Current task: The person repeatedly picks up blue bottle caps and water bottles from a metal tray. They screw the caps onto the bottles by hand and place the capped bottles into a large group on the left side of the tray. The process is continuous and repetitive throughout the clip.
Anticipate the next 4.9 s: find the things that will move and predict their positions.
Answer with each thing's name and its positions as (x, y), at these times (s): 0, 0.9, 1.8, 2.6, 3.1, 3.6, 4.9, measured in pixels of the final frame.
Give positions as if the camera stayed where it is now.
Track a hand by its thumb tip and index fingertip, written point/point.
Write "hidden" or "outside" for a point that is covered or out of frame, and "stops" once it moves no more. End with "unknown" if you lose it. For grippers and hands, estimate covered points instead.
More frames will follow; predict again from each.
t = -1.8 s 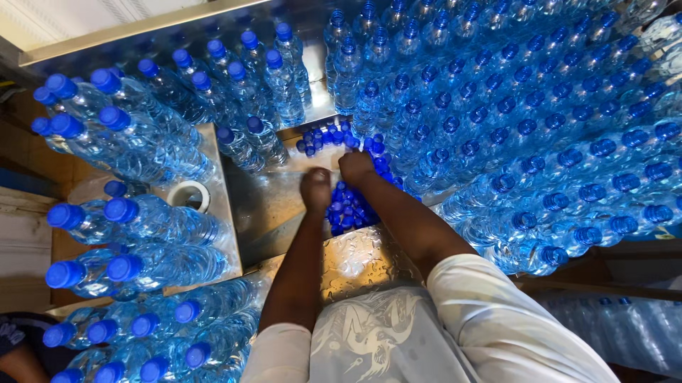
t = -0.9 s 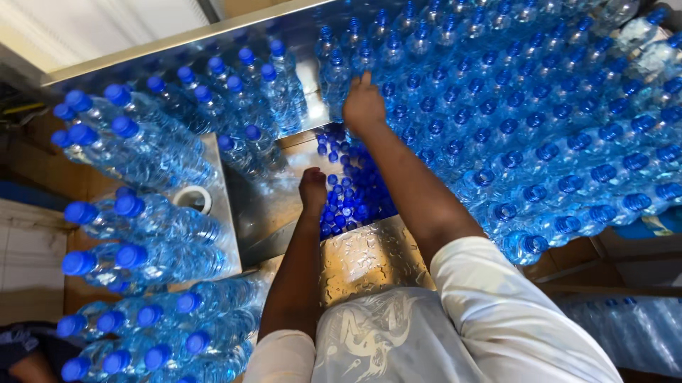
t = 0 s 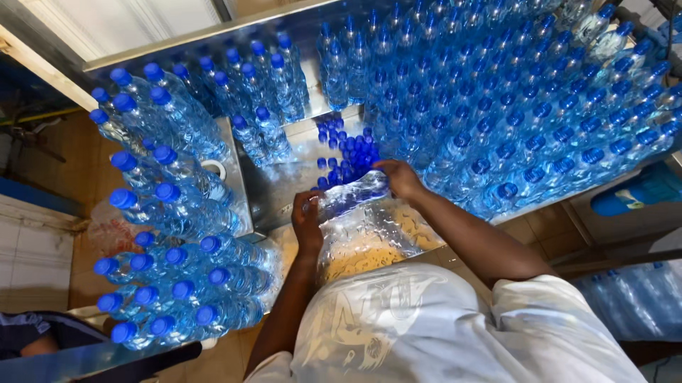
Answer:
small clear water bottle with blue cap: (352, 196) (343, 204) (289, 127) (294, 125) stops
small clear water bottle with blue cap: hidden hidden (331, 75) (335, 70) (335, 105) (341, 188) (309, 172)
left hand: (316, 198)/(318, 194) (314, 195)/(322, 208) (271, 131)/(290, 141) (301, 141)/(308, 146) (300, 167)/(304, 168) (309, 194)/(310, 183) (320, 200)/(298, 194)
right hand: (387, 169)/(367, 168) (367, 208)/(368, 184) (266, 110)/(277, 99) (324, 44)/(333, 39) (331, 89)/(338, 83) (374, 152)/(368, 151) (319, 149)/(307, 140)

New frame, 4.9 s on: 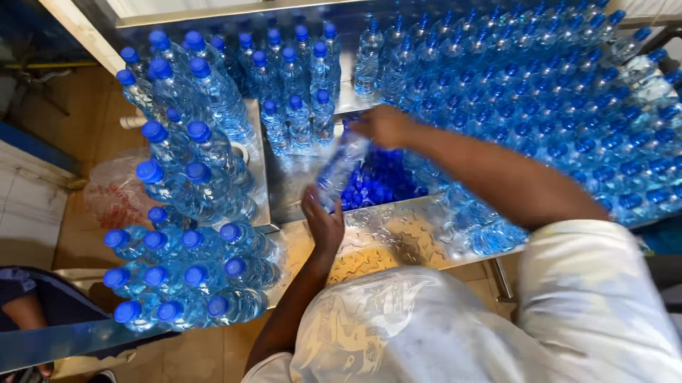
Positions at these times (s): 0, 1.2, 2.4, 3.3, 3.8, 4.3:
small clear water bottle with blue cap: (341, 168) (283, 139) (278, 137) stops
small clear water bottle with blue cap: hidden hidden (373, 202) (385, 218) (375, 215) (364, 198)
left hand: (344, 198)/(325, 189) (308, 152)/(285, 157) (319, 187)/(336, 185) (334, 203)/(342, 206) (334, 194)/(341, 200) (322, 196)/(331, 198)
right hand: (356, 146)/(344, 135) (347, 112)/(351, 113) (414, 179)/(394, 176) (436, 183)/(418, 164) (418, 195)/(416, 191) (408, 159)/(416, 174)

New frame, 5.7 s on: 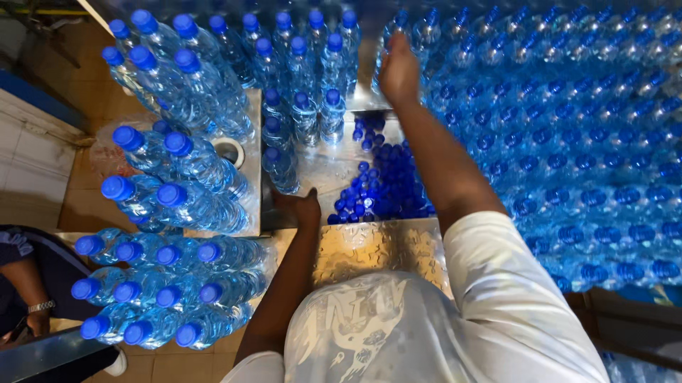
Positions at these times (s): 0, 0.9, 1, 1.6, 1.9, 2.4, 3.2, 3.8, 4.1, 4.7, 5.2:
small clear water bottle with blue cap: (386, 64) (358, 210) (367, 218) (370, 243) (364, 251) (375, 244) (278, 201) stops
small clear water bottle with blue cap: (425, 45) (425, 45) (425, 45) (425, 45) (425, 45) (425, 45) (425, 45) (425, 45) (412, 54) (404, 66) (357, 193)
left hand: (316, 182)/(267, 186) (304, 190)/(338, 200) (318, 193)/(335, 204) (341, 218)/(342, 234) (341, 230)/(345, 245) (358, 285)/(354, 276) (313, 208)/(313, 205) (316, 197)/(326, 218) (334, 198)/(342, 214) (349, 202)/(353, 210) (324, 200)/(349, 212)
right hand: (384, 44)/(386, 33) (410, 184)/(406, 173) (415, 197)/(406, 185) (413, 254)/(406, 231) (400, 263)/(413, 237) (402, 210)/(419, 232) (268, 192)/(284, 179) (341, 185)/(345, 179) (414, 8)/outside (398, 20)/(419, 19) (380, 175)/(386, 170)

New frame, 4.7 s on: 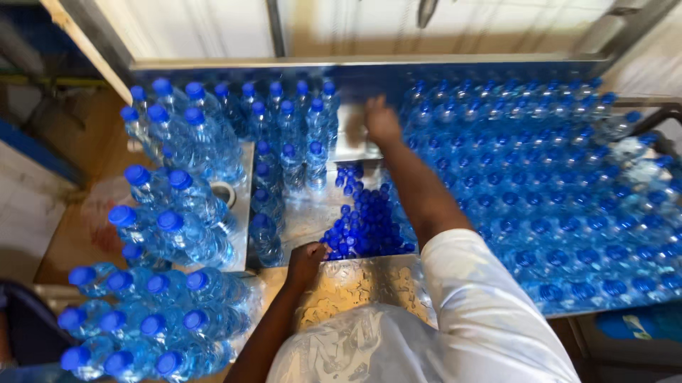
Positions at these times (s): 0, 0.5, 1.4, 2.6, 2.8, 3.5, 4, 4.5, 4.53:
small clear water bottle with blue cap: (376, 128) (338, 241) (349, 251) (343, 265) (352, 247) (291, 209) (292, 194) stops
left hand: (331, 242)/(336, 250) (308, 240)/(331, 251) (316, 250)/(336, 263) (312, 249)/(314, 257) (305, 248)/(310, 252) (308, 223)/(298, 211) (321, 262)/(318, 261) (347, 249)/(347, 243) (351, 249)/(349, 242)
right hand: (365, 93)/(382, 92) (356, 213)/(361, 208) (376, 226)/(377, 227) (379, 282)/(388, 266) (393, 230)/(402, 242) (270, 187)/(280, 179) (316, 251)/(304, 242) (337, 219)/(336, 225) (342, 208)/(336, 209)

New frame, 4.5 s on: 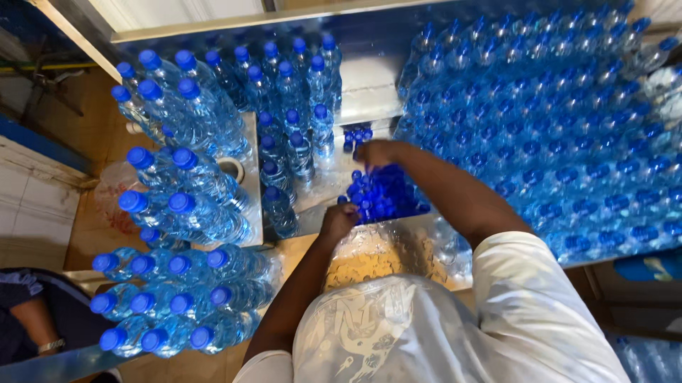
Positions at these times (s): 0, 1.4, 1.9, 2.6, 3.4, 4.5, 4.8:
small clear water bottle with blue cap: hidden (369, 197) (363, 221) (368, 202) (327, 160) (324, 154) (324, 154)
left hand: (366, 212)/(363, 205) (324, 201)/(338, 206) (335, 219)/(344, 227) (325, 207)/(329, 212) (345, 208)/(341, 205) (347, 207)/(349, 199) (352, 212)/(350, 203)
right hand: (355, 171)/(348, 173) (409, 177)/(392, 170) (396, 233)/(418, 210) (415, 186)/(422, 197) (301, 145)/(310, 135) (407, 22)/(414, 16) (408, 38)/(406, 30)

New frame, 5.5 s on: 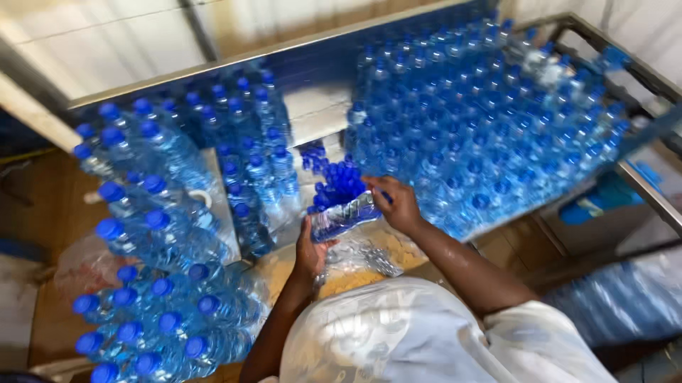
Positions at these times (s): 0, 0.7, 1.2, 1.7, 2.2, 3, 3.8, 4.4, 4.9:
small clear water bottle with blue cap: (344, 216) (339, 217) (331, 200) (354, 214) (317, 190) (272, 192) stops
small clear water bottle with blue cap: hidden hidden hidden hidden hidden (462, 207) (462, 206) (420, 235) (340, 216)
left hand: (304, 208)/(319, 207) (302, 221)/(305, 228) (292, 215)/(299, 213) (355, 255)/(355, 245) (327, 238)/(340, 227) (327, 214)/(316, 210) (350, 204)/(349, 203) (339, 218)/(349, 224) (306, 219)/(312, 213)
right hand: (369, 189)/(356, 177) (362, 194)/(372, 195) (372, 169)/(378, 192) (350, 171)/(368, 187) (303, 158)/(327, 161) (292, 185)/(299, 172) (468, 192)/(480, 183) (434, 225)/(441, 225) (381, 176)/(365, 185)

